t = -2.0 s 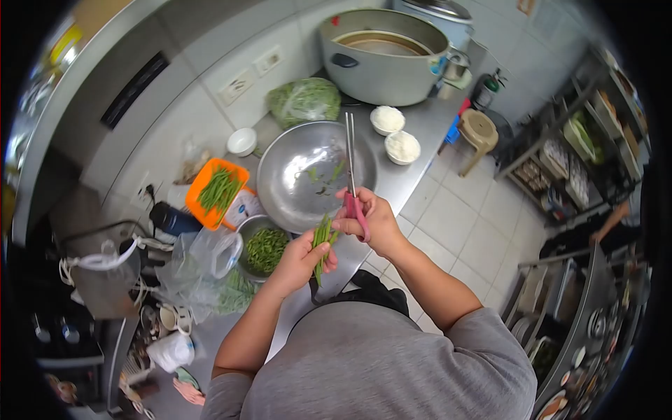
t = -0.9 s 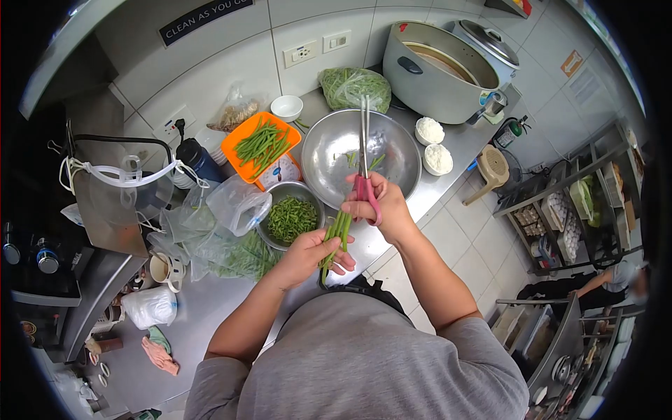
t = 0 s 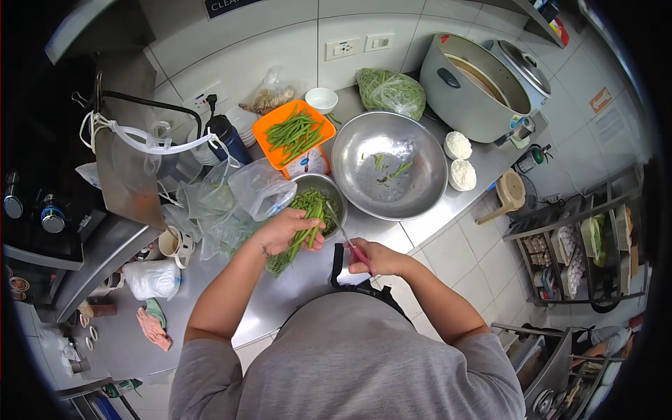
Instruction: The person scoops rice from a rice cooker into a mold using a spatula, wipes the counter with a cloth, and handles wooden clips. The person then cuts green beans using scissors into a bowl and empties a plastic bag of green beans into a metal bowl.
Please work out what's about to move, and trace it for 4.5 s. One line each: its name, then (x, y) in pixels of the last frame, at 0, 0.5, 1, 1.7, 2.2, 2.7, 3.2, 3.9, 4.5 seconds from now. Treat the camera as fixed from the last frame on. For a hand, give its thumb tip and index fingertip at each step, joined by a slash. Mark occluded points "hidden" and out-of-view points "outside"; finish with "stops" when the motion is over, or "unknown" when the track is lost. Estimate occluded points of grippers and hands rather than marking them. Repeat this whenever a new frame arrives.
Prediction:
pink-handled scissors: (349, 243) (343, 239) (324, 240) (326, 255) (356, 254) (471, 188) (472, 174) (407, 217) (339, 240)
bunch of green beans: (299, 233) (296, 233) (291, 198) (289, 197) (291, 131) hidden hidden hidden hidden
a few loose green beans: (400, 169) (400, 169) (400, 169) (400, 169) (400, 169) (400, 169) (405, 166) (338, 174) (300, 230)
left hand: (318, 215)/(323, 223) (315, 221)/(315, 229) (286, 188)/(289, 185) (282, 191)/(284, 187) (302, 137)/(295, 132) (380, 153)/(375, 149) (405, 168)/(399, 163) (344, 166)/(336, 163) (300, 221)/(296, 222)
right hand: (347, 266)/(347, 239) (339, 258)/(347, 253) (316, 254)/(319, 255) (313, 269)/(324, 268) (350, 272)/(353, 262) (475, 204)/(462, 194) (481, 186)/(467, 181) (425, 233)/(407, 222) (345, 259)/(340, 252)

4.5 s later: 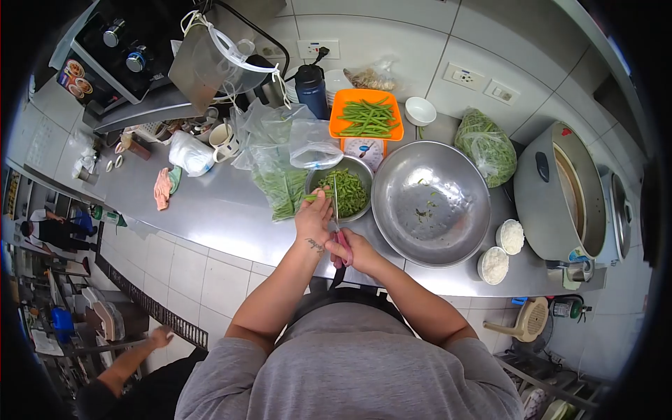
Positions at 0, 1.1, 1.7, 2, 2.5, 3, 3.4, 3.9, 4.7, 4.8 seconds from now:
pink-handled scissors: (338, 228) (446, 233) (503, 267) (509, 280) (493, 304) (472, 273) (479, 269) stops
a few loose green beans: (315, 196) (370, 110) hidden hidden hidden hidden hidden hidden hidden hidden
clear plastic bag of green beans: (486, 147) (486, 147) (486, 147) (487, 153) (495, 126) (497, 116) (428, 215) (410, 229) (425, 219) (428, 216)
left hand: (319, 188)/(317, 187) (376, 111)/(368, 93) (433, 183)/(440, 184) (488, 144)/(488, 140) (520, 88)/(516, 94) (535, 60)/(538, 67) (444, 197)/(438, 197) (439, 211)/(427, 210) (426, 285)/(420, 279) (421, 285)/(418, 282)
right hand: (324, 242)/(330, 237) (428, 255)/(429, 242) (488, 280)/(490, 267) (494, 291)/(497, 279) (484, 314)/(486, 306) (462, 287)/(475, 279) (500, 255)/(502, 248) (439, 212)/(441, 191) (463, 177)/(461, 177) (478, 170)/(476, 167)

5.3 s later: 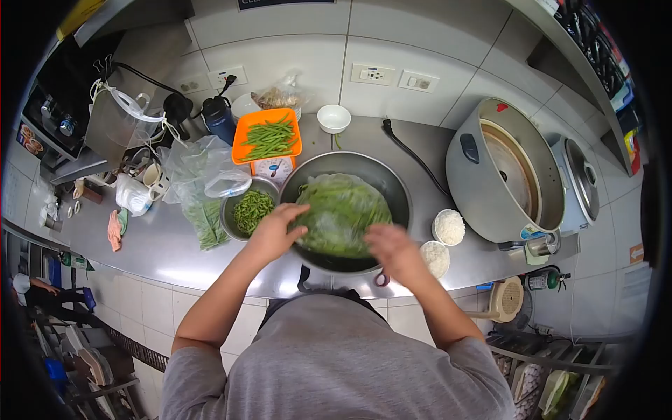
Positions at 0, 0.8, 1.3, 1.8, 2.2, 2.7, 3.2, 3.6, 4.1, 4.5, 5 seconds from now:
clear plastic bag of green beans: (341, 214) (350, 227) (346, 222) (339, 215) (354, 180) (355, 154) (360, 111) (347, 132) (358, 127) (355, 146) (339, 150)
large metal bowl: (343, 212) (343, 212) (343, 212) (343, 211) (348, 186) stops
left hand: (303, 230)/(305, 206) (345, 230)/(340, 225) (327, 183)/(322, 185) (306, 213)/(305, 211) (325, 139)/(319, 141) (337, 117)/(329, 117) (331, 81)/(325, 84) (341, 98)/(334, 103) (301, 92)/(312, 93) (346, 133)/(356, 135) (290, 120)/(305, 117)
right hand: (371, 255)/(365, 239) (375, 208)/(379, 207) (389, 163)/(394, 169) (359, 203)/(359, 190) (395, 143)/(397, 143) (389, 104)/(390, 106) (399, 73)/(399, 75) (380, 134)/(377, 115) (399, 156)/(404, 152) (350, 144)/(354, 122) (385, 135)/(383, 128)

